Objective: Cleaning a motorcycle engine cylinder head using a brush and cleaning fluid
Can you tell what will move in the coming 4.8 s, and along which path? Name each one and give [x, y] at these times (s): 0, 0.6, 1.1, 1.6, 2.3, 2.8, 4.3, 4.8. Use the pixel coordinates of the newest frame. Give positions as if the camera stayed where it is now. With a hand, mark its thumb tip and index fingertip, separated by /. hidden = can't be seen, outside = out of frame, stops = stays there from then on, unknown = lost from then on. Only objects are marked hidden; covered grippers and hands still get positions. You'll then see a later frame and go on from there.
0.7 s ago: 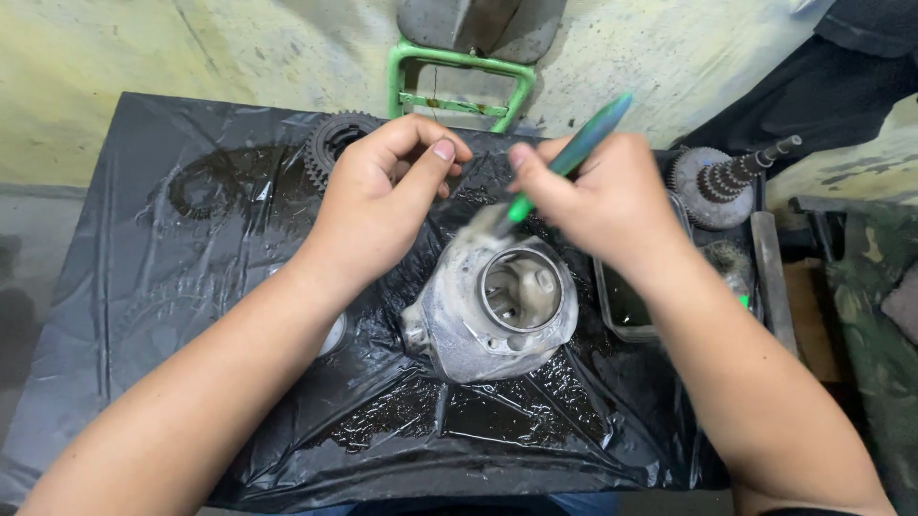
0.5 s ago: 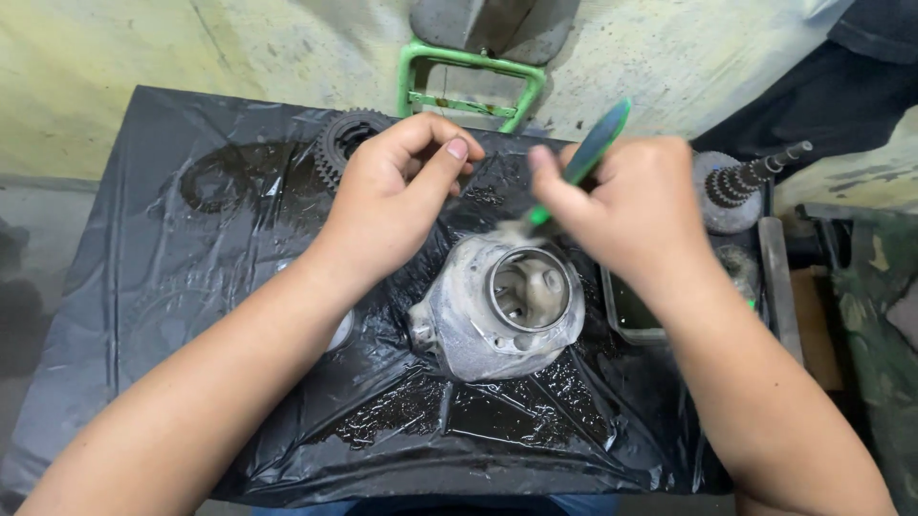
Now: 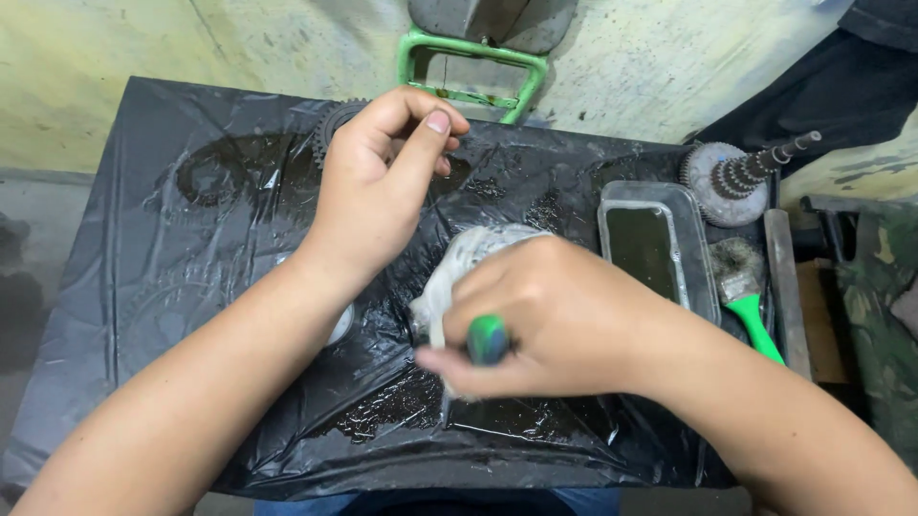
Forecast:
green-handled paintbrush with foamy white bristles: [482, 334] [486, 298] [502, 318] [512, 339] [650, 417] [670, 395] [687, 285] [686, 306]
left hand: [444, 116]/[459, 135] [450, 120]/[464, 138] [454, 121]/[465, 138] [449, 123]/[466, 140] [461, 132]/[471, 150] [457, 129]/[471, 145] [457, 131]/[477, 136] [456, 129]/[475, 138]
right hand: [417, 364]/[474, 371] [432, 284]/[464, 300] [438, 308]/[497, 330] [452, 318]/[485, 323] [611, 377]/[611, 376] [653, 359]/[628, 369] [694, 251]/[640, 262] [689, 265]/[638, 295]

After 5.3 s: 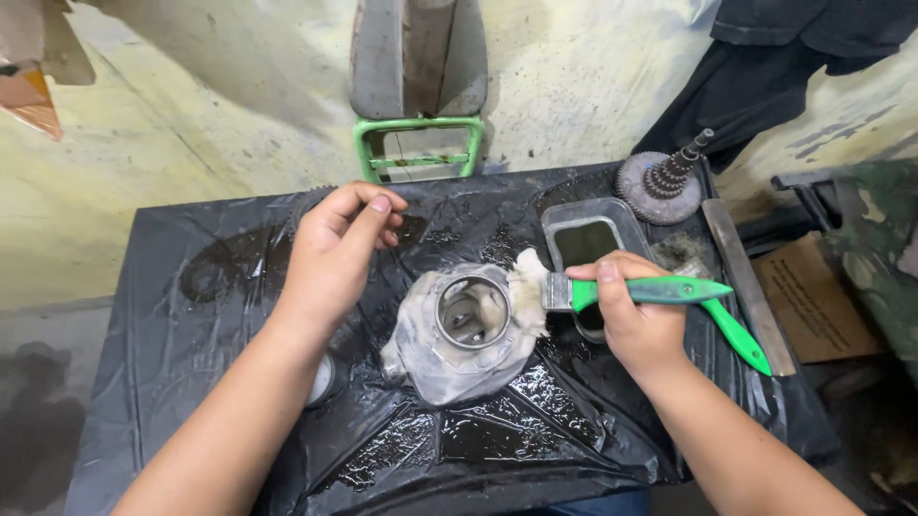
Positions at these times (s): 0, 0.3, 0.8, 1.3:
green-handled paintbrush with foamy white bristles: [617, 291] [604, 279] [507, 225] [457, 193]
left hand: [382, 198]/[399, 201] [385, 199]/[402, 201] [356, 193]/[377, 191] [351, 190]/[375, 190]
right hand: [608, 263]/[577, 283] [583, 249]/[558, 276] [482, 204]/[469, 233] [423, 189]/[439, 221]

